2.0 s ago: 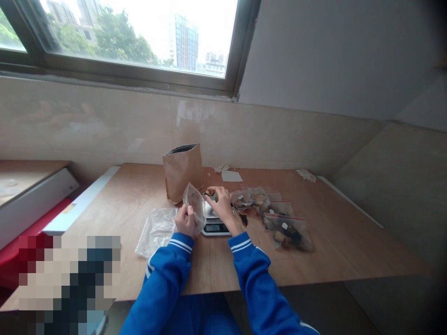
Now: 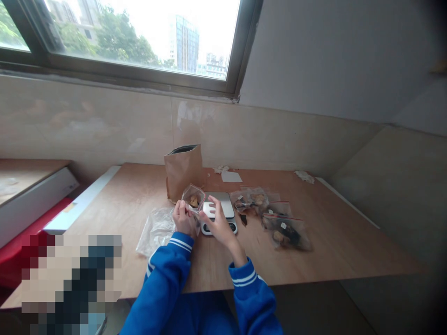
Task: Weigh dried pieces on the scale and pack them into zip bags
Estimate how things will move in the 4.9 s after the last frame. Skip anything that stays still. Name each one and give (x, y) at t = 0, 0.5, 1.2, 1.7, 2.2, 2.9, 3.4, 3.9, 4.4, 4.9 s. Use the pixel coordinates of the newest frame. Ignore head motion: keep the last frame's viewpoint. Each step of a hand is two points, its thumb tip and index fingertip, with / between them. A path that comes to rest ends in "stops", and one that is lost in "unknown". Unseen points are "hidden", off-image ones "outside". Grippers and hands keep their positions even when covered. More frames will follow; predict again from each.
clear zip bag with red seal: (193, 207) (216, 217) (216, 231) (217, 232) (217, 233) (216, 235) (215, 235) (214, 239) stops
handful of dried brown pieces: (194, 201) (218, 223) (217, 234) (218, 235) (219, 236) (217, 238) (215, 237) (216, 242) stops
left hand: (184, 201)/(186, 212) (194, 211)/(194, 206) (198, 216)/(199, 219) (203, 221)/(203, 220) (203, 221)/(202, 220) (209, 223)/(207, 222) (211, 225)/(209, 224) (212, 228)/(210, 229) (210, 225)/(206, 226) (211, 228)/(211, 227)
right hand: (201, 212)/(206, 196) (236, 209)/(226, 209) (241, 220)/(236, 218) (236, 220)/(233, 219) (236, 220)/(233, 219) (226, 223)/(225, 223) (222, 224)/(222, 224) (220, 228)/(218, 230) (221, 227)/(220, 226) (219, 229)/(218, 230)

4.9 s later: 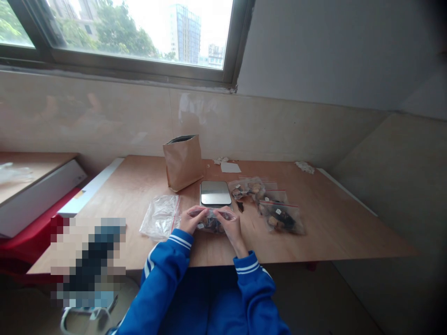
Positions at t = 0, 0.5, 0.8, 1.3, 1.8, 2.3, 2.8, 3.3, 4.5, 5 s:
clear zip bag with red seal: (211, 221) (209, 223) (207, 221) (213, 221) (267, 214) (274, 215) (271, 217) (261, 195) (249, 199) (249, 199)
brown paper pouch with red label: (183, 163) (183, 163) (183, 163) (183, 163) (183, 163) (188, 171) (193, 178) (194, 180) (195, 185) (196, 190)
handful of dried brown pieces: (212, 224) (210, 225) (208, 223) (218, 226) (264, 217) (273, 218) hidden hidden hidden hidden
dark dried slice: (240, 207) (240, 207) (240, 207) (240, 207) (240, 207) (237, 198) (219, 191) (219, 191) hidden hidden
left hand: (208, 211)/(208, 211) (209, 212)/(208, 211) (205, 210)/(205, 210) (191, 198)/(203, 211) (178, 185)/(166, 178) (176, 188)/(173, 179) (171, 191)/(174, 181) (174, 189)/(175, 181) stops
right hand: (215, 212)/(214, 213) (212, 211)/(211, 212) (210, 209)/(210, 213) (244, 203)/(232, 216) (274, 200)/(279, 194) (240, 198)/(234, 197) (248, 215)/(250, 204) (265, 195)/(258, 191) unknown

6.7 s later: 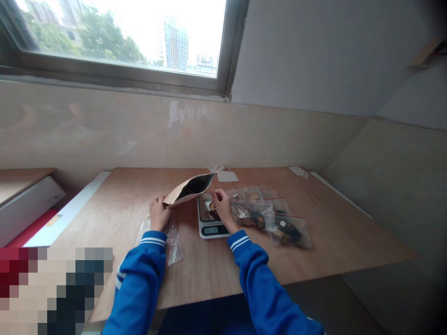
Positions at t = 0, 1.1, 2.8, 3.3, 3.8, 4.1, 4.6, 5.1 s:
brown paper pouch with red label: (189, 190) (189, 191) (194, 204) (194, 202) (193, 198) (193, 191) stops
small bunch of dark dried pieces: hidden hidden hidden hidden (210, 204) (228, 192) (222, 203) (228, 205)
right hand: (214, 191)/(213, 197) (214, 207)/(209, 204) unknown

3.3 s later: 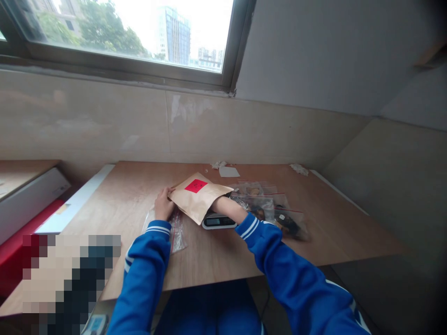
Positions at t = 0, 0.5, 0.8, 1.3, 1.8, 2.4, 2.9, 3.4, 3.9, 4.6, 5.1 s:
brown paper pouch with red label: (197, 195) (195, 191) (195, 185) (194, 183) (195, 184) (194, 183) (195, 184) (194, 183) (194, 184) (195, 189) (198, 196)
tan and dark dried slice: hidden hidden hidden hidden (190, 226) (190, 226) (188, 233) (210, 214) (215, 206) hidden hidden
small bunch of dark dried pieces: hidden (213, 196) (232, 184) (225, 195) (230, 198) (227, 194) (227, 197) (227, 197) (227, 197) hidden hidden

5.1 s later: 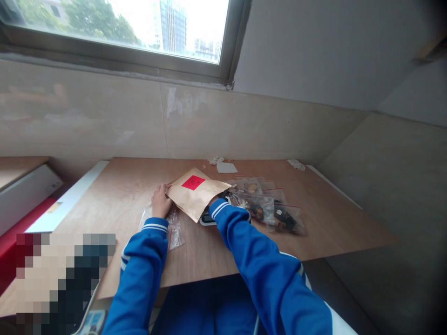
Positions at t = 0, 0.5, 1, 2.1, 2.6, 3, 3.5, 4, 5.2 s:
brown paper pouch with red label: (195, 192) (192, 189) (190, 183) (191, 176) (190, 177) (190, 175) (190, 176) (191, 177) (179, 167)
dark teardrop-shaped dried slice: hidden hidden hidden (220, 239) (220, 239) (219, 243) (222, 240) (208, 214) (205, 206)

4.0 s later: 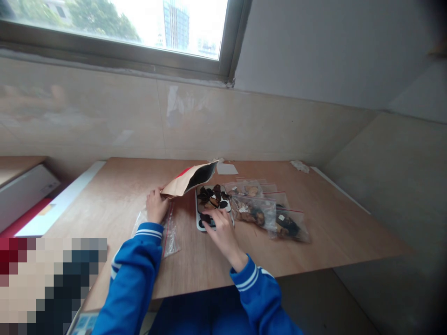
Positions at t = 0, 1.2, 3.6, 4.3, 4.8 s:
brown paper pouch with red label: (189, 179) (179, 168) (184, 185) (183, 170) (182, 166)
dark teardrop-shaped dried slice: (206, 219) (203, 210) stops
left hand: (168, 196)/(164, 189) (167, 195)/(163, 192) (168, 196)/(169, 188) (169, 196)/(166, 187) (159, 192)/(156, 180)
right hand: (207, 221)/(203, 215) (241, 240)/(231, 239) unknown

